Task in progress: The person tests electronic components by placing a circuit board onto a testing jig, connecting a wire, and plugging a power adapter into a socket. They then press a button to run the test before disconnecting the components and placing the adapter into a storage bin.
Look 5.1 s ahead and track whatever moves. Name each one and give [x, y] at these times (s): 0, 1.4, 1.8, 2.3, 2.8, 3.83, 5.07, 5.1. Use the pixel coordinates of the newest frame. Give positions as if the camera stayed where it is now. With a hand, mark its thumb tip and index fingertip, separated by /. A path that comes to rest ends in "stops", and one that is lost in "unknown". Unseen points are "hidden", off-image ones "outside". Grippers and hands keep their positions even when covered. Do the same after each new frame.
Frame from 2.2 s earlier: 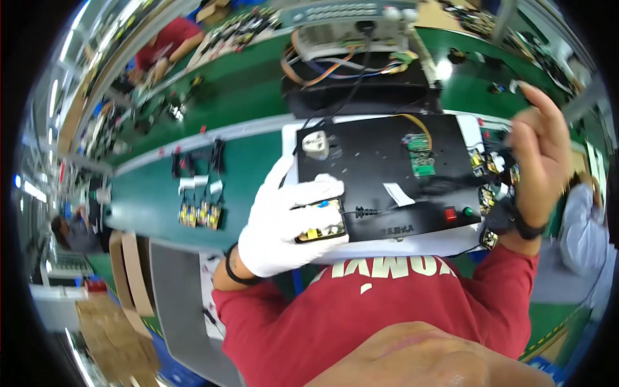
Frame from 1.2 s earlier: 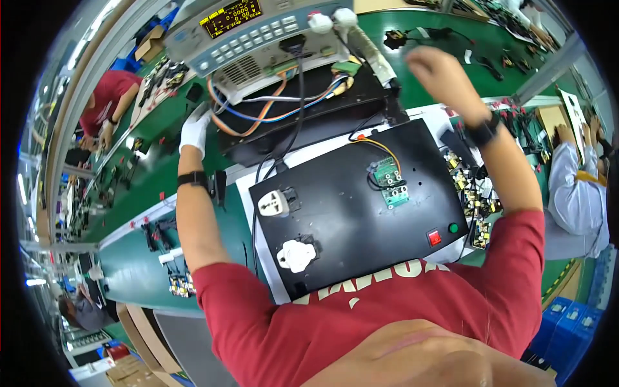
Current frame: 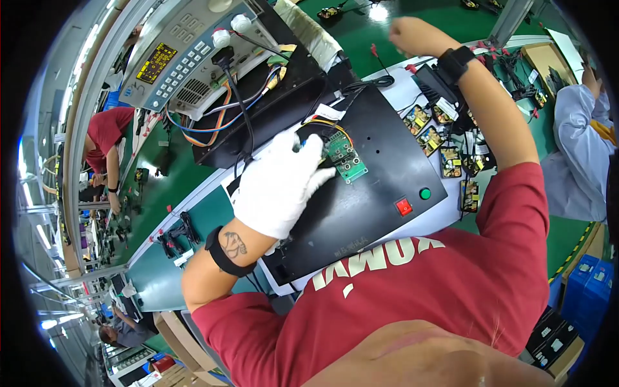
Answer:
power adapter circuit board with black cable: [311, 151] [245, 219] [262, 224] [276, 224] [282, 223] [287, 215] [288, 205] [288, 205]
left hand: [326, 174]/[316, 145] [242, 231]/[235, 209] [273, 236]/[235, 210] [283, 248]/[260, 217] [284, 248]/[261, 218] [285, 246]/[265, 216] [287, 238]/[264, 209] [287, 239]/[264, 209]
right hand: [386, 44]/[394, 43] [293, 199]/[277, 186] [295, 161]/[290, 160] [327, 122]/[331, 123] [321, 120]/[338, 116] [326, 127]/[338, 120] [323, 128]/[334, 117] [323, 128]/[332, 115]

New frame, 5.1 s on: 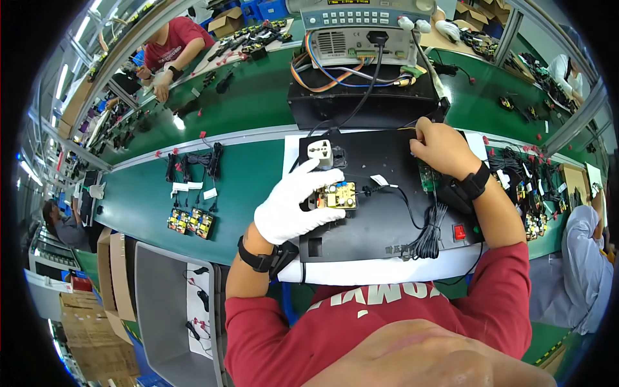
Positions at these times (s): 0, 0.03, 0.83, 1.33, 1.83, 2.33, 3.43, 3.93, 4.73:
power adapter circuit board with black cable: [336, 195] [335, 196] [317, 226] [178, 121] hidden hidden hidden hidden hidden
power adapter circuit board with black cable: [505, 102] [505, 102] [505, 102] [505, 102] [488, 98] [476, 96] [468, 186] [348, 180] [376, 190]
left hand: [336, 217]/[335, 175] [336, 217]/[335, 175] [316, 244]/[307, 219] [193, 114]/[186, 118] [263, 89]/[265, 85] [388, 96]/[392, 59] [450, 212]/[459, 191] [315, 188]/[307, 164] [322, 213]/[326, 169]
right hand: [415, 143]/[425, 140] [414, 142]/[424, 138] [498, 203]/[478, 147] [260, 77]/[256, 23] [490, 100]/[489, 92] [470, 110]/[464, 87] [510, 68]/[500, 59] [460, 159]/[430, 143] [439, 151]/[436, 147]

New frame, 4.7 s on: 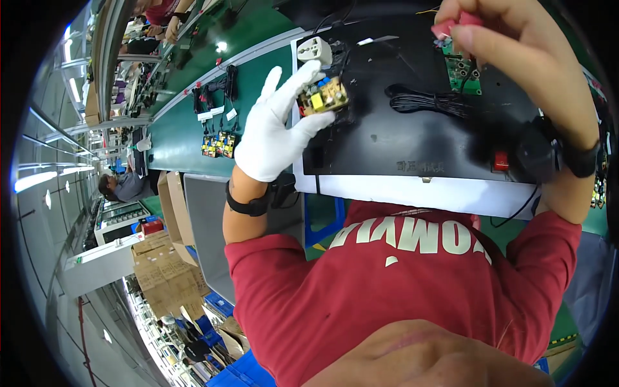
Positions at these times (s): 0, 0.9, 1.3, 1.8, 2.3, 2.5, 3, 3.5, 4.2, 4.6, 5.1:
power adapter circuit board with black cable: [322, 96] [314, 98] [316, 100] [318, 101] [321, 102] [320, 103] [320, 104] [263, 97] [225, 29] hidden hidden
power adapter circuit board with black cable: hidden outside outside outside outside outside outside outside outside outside [544, 41]
left hand: [326, 120]/[319, 70] [331, 131]/[333, 84] [333, 130]/[332, 84] [334, 130]/[335, 81] [337, 126]/[335, 81] [340, 125]/[338, 81] [342, 125]/[339, 82] [343, 100]/[318, 83] [241, 28]/[234, 38] outside [538, 101]/[529, 7]
right hand: [457, 35]/[454, 30] [453, 33]/[461, 35] [455, 29]/[468, 35] [453, 27]/[452, 22] [455, 30]/[448, 21] [440, 46]/[452, 22] [433, 38]/[462, 34] unknown

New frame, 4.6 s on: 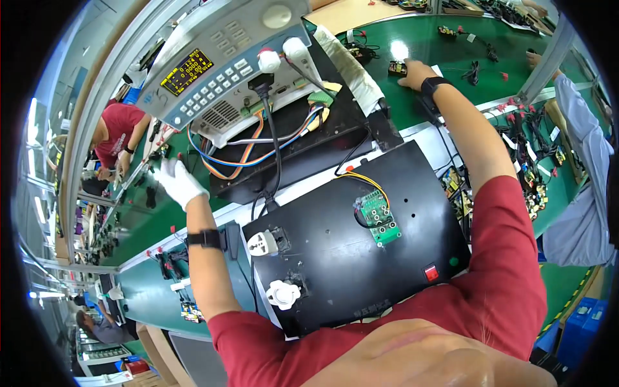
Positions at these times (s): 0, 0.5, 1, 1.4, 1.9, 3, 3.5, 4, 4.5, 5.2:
power adapter circuit board with black cable: [398, 69] [442, 168] [429, 193] [425, 197] [284, 329] [277, 333] [279, 332] [291, 289] [296, 282] [298, 280]
left hand: [176, 161]/[164, 158] [446, 218]/[425, 125] [424, 225]/[425, 201] [420, 231]/[426, 209] [288, 292]/[285, 276] [288, 291]/[266, 254] [295, 291]/[275, 263] [304, 297]/[288, 263] stops
right hand: [400, 81]/[405, 66] [446, 182]/[434, 151] [382, 87]/[388, 100] [392, 65]/[391, 71] [454, 101]/[442, 94] [572, 229]/[584, 236] [458, 165]/[406, 149] [370, 172]/[366, 173] [378, 176]/[375, 178] [376, 167]/[372, 171]

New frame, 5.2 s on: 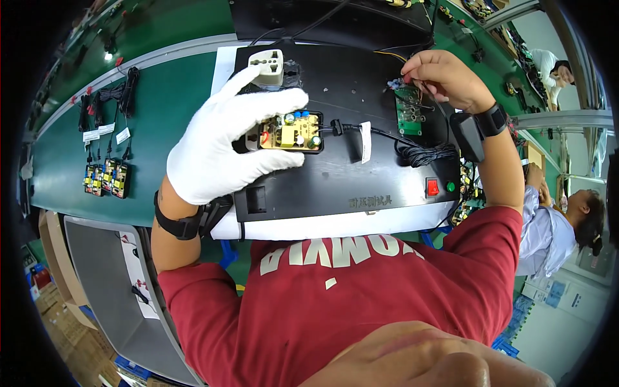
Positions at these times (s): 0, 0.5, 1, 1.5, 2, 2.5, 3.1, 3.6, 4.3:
power adapter circuit board with black cable: [291, 132] [288, 133] [286, 130] [283, 131] [280, 132] [278, 131] [278, 132] [280, 130] [273, 131]
right hand: [412, 71]/[403, 73] [404, 75]/[399, 74] [407, 77]/[392, 77] [399, 72]/[394, 74] [396, 73]/[401, 81] [398, 76]/[397, 82] [387, 68]/[395, 83] [389, 68]/[392, 80] [386, 74]/[396, 83]

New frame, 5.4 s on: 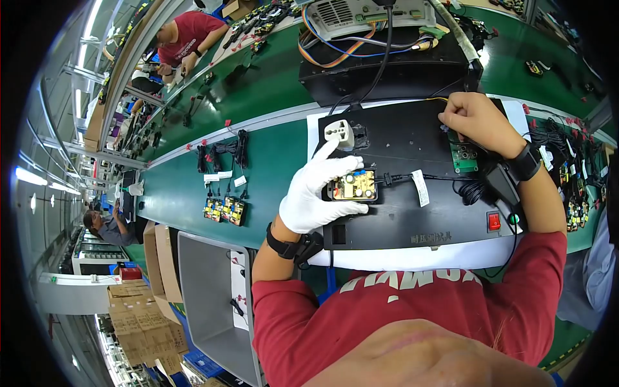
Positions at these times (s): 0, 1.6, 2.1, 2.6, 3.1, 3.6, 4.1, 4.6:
power adapter circuit board with black cable: [352, 185] [354, 184] [231, 179] hidden hidden hidden hidden hidden
power adapter circuit board with black cable: [534, 68] [534, 68] [516, 61] [507, 58] [501, 57] [481, 150] [453, 129] [334, 163]
left hand: [362, 215]/[357, 166] [367, 202]/[365, 164] [261, 171]/[241, 158] [276, 82]/[269, 87] [307, 22]/[294, 2] [485, 160]/[491, 132] [465, 129]/[475, 113] [341, 176]/[328, 142]
right hand: [443, 117]/[454, 124] [454, 95]/[457, 95] [382, 24]/[365, 12] [461, 64]/[450, 51] [507, 66]/[509, 56] [526, 76]/[524, 71] [503, 31]/[501, 26] [506, 115]/[487, 96]

